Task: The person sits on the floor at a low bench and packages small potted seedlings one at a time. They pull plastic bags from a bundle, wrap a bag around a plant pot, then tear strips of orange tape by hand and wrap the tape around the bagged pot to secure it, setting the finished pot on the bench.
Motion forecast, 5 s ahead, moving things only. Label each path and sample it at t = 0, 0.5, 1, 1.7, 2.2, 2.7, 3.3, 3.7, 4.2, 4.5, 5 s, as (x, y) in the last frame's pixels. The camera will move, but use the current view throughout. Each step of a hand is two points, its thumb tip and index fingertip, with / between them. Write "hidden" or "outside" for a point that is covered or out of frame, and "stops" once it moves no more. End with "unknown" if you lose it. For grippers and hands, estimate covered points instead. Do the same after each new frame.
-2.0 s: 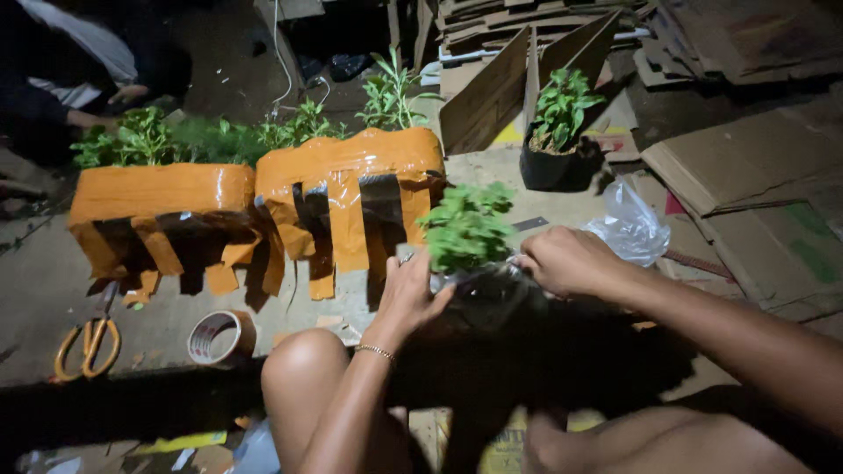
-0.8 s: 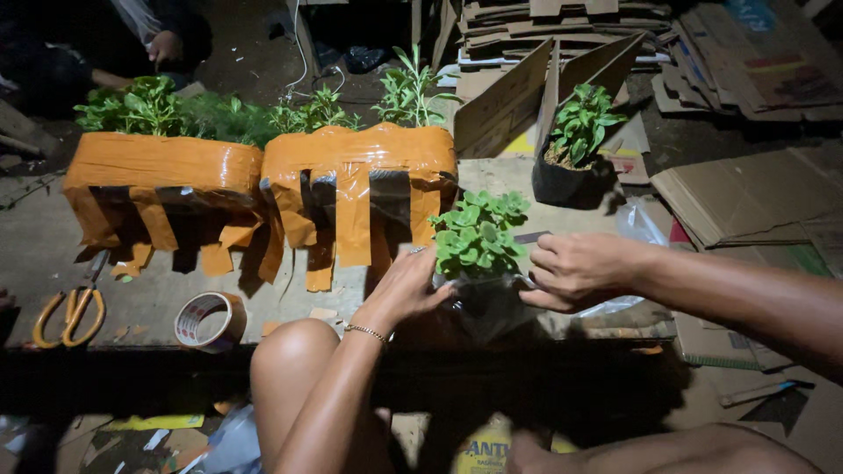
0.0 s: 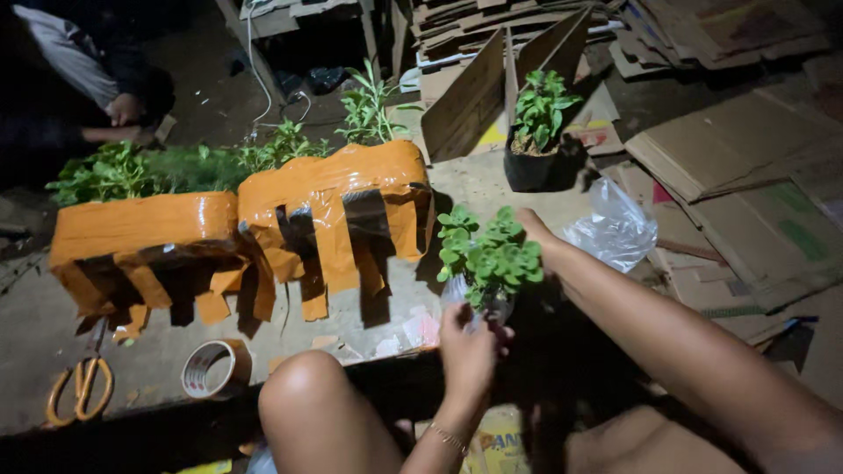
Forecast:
round-leaved potted seedling in clear plastic bag: (487, 266) (491, 269) (490, 271) (464, 249) (492, 233) (517, 246) (513, 273) (498, 253) (471, 252) (468, 237) (475, 246)
left hand: (482, 315)/(473, 308) (503, 320)/(500, 315) (477, 318)/(474, 317) (449, 284)/(438, 270) (480, 286)/(473, 268) (491, 270)/(492, 265) (482, 271)/(492, 241) (475, 277)/(472, 257) (426, 276)/(422, 270) (442, 262)/(430, 242) (474, 291)/(454, 266)
right hand: (497, 220)/(493, 229) (495, 215)/(491, 226) (496, 223)/(495, 231) (518, 262)/(517, 268) (469, 288)/(477, 288) (526, 306)/(515, 285) (503, 229)/(484, 229) (516, 248)/(510, 237) (515, 238)/(516, 243) (514, 239)/(511, 234) (518, 249)/(515, 242)

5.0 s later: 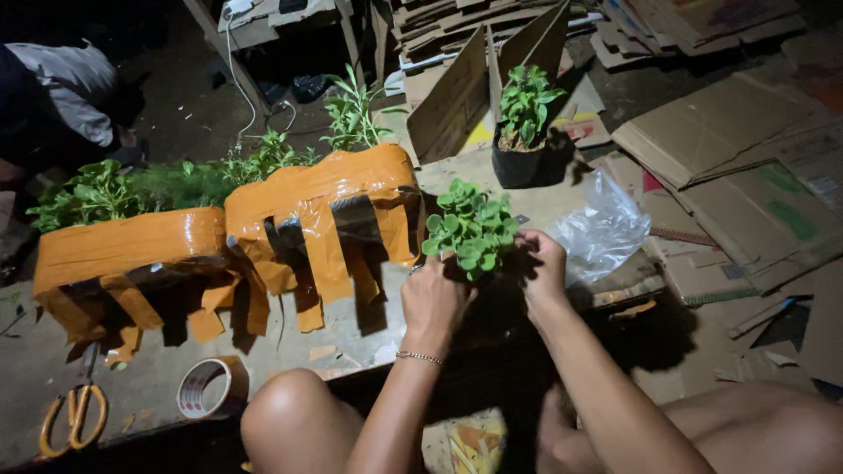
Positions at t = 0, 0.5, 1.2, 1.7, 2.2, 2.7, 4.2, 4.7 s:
round-leaved potted seedling in clear plastic bag: (472, 245) (461, 242) (455, 236) (458, 236) (468, 234) (468, 240) (463, 234) (456, 233)
left hand: (473, 290)/(452, 267) (476, 264)/(466, 263) (454, 272)/(455, 271) (469, 298)/(470, 284) (470, 289)/(456, 279) (468, 292)/(465, 282) (457, 273)/(457, 280) (455, 287)/(448, 278)
right hand: (515, 245)/(511, 239) (505, 280)/(505, 278) (483, 286)/(493, 278) (474, 277)/(476, 285) (484, 280)/(473, 276) (499, 283)/(491, 279) (487, 285)/(488, 285) (490, 280)/(480, 271)

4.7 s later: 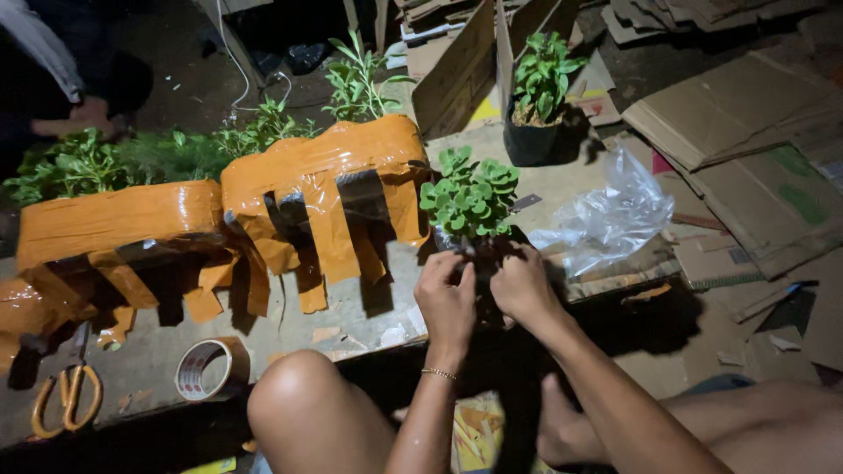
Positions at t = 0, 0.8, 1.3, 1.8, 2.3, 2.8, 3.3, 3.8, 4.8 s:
round-leaved potted seedling in clear plastic bag: (469, 211) (466, 214) (489, 202) (465, 190) (475, 202) (487, 239) (488, 234) (465, 242) (465, 242)
roll of orange tape: (211, 369) (211, 369) (211, 369) (211, 369) (211, 369) (211, 369) (211, 369) (211, 369) (515, 317)
left hand: (467, 268)/(460, 258) (440, 250)/(436, 248) (467, 260)/(444, 238) (459, 269)/(437, 237) (453, 259)/(446, 232) (459, 277)/(414, 244) (472, 273)/(421, 248) (435, 296)/(380, 280) (486, 382)/(459, 305)
right hand: (503, 261)/(492, 252) (510, 226)/(514, 205) (509, 255)/(526, 220) (526, 248)/(519, 238) (495, 245)/(504, 219) (511, 282)/(525, 258) (498, 266)/(499, 245) (516, 232)/(511, 227) (531, 378)/(532, 356)

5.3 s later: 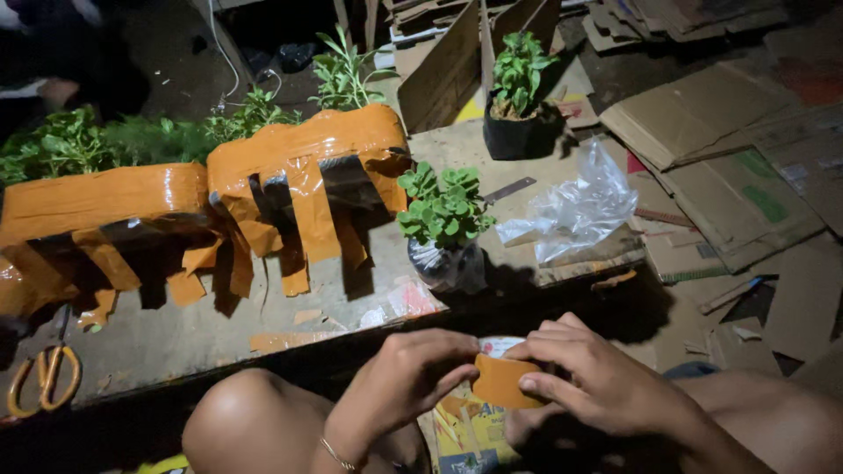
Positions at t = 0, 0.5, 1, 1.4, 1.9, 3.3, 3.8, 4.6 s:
roll of orange tape: (507, 373) (484, 419) (491, 405) (513, 313) (512, 343) (477, 427) (449, 415) (443, 337)
left hand: (473, 372)/(474, 350) (434, 374)/(437, 347) (406, 350)/(392, 331) (394, 242)/(385, 213) (375, 296)/(357, 280) (452, 403)/(439, 385) (456, 445)/(392, 416) (407, 399)/(394, 348)
right hand: (525, 384)/(508, 357) (527, 420)/(505, 395) (516, 395)/(519, 403) (495, 288)/(513, 302) (496, 329)/(517, 338) (468, 401)/(468, 410) (474, 437)/(468, 422) (465, 379)/(449, 363)

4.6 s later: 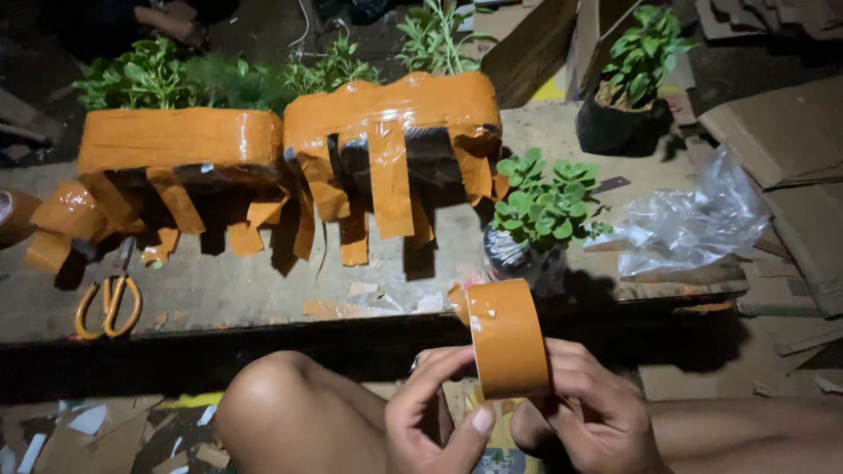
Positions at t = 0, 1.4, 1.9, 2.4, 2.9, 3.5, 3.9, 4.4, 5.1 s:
roll of orange tape: (507, 338) (509, 339) (487, 385) (486, 409) (461, 410) (488, 458) outside outside outside
left hand: (485, 410)/(477, 353) (451, 345)/(444, 340) (435, 338)/(430, 331) (440, 299)/(429, 298) (423, 295)/(415, 290) (421, 295)/(418, 275) (468, 453)/(440, 438) outside/(426, 445) (484, 463)/(484, 437)
right hand: (545, 398)/(533, 379) (537, 393)/(535, 370) (507, 395)/(505, 376) (501, 379)/(491, 391) (456, 420)/(471, 370) (480, 435)/(486, 412) (485, 455)/(479, 420) (493, 399)/(463, 403) (476, 369)/(485, 355)

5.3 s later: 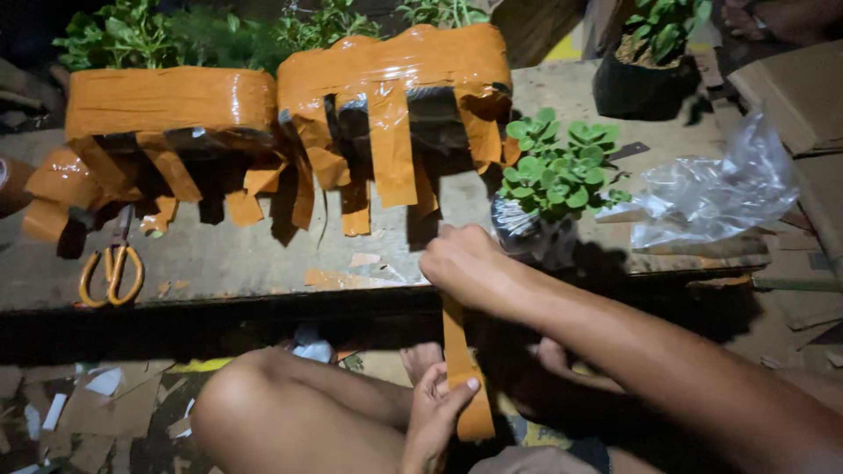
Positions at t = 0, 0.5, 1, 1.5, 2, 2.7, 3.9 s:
roll of orange tape: (469, 406) (485, 417) (459, 414) (450, 393) (466, 396) (475, 404) (470, 419)
left hand: (474, 383)/(466, 371) (472, 382)/(477, 373) (452, 397)/(452, 381) (450, 377)/(451, 363) (464, 375)/(465, 361) (472, 380)/(476, 372) (470, 387)/(480, 394)
right hand: (448, 280)/(449, 276) (436, 274)/(439, 272) (434, 264)/(433, 258) (556, 299)/(572, 310) (621, 162)/(613, 147) (628, 334)/(616, 294) (702, 294)/(712, 287)

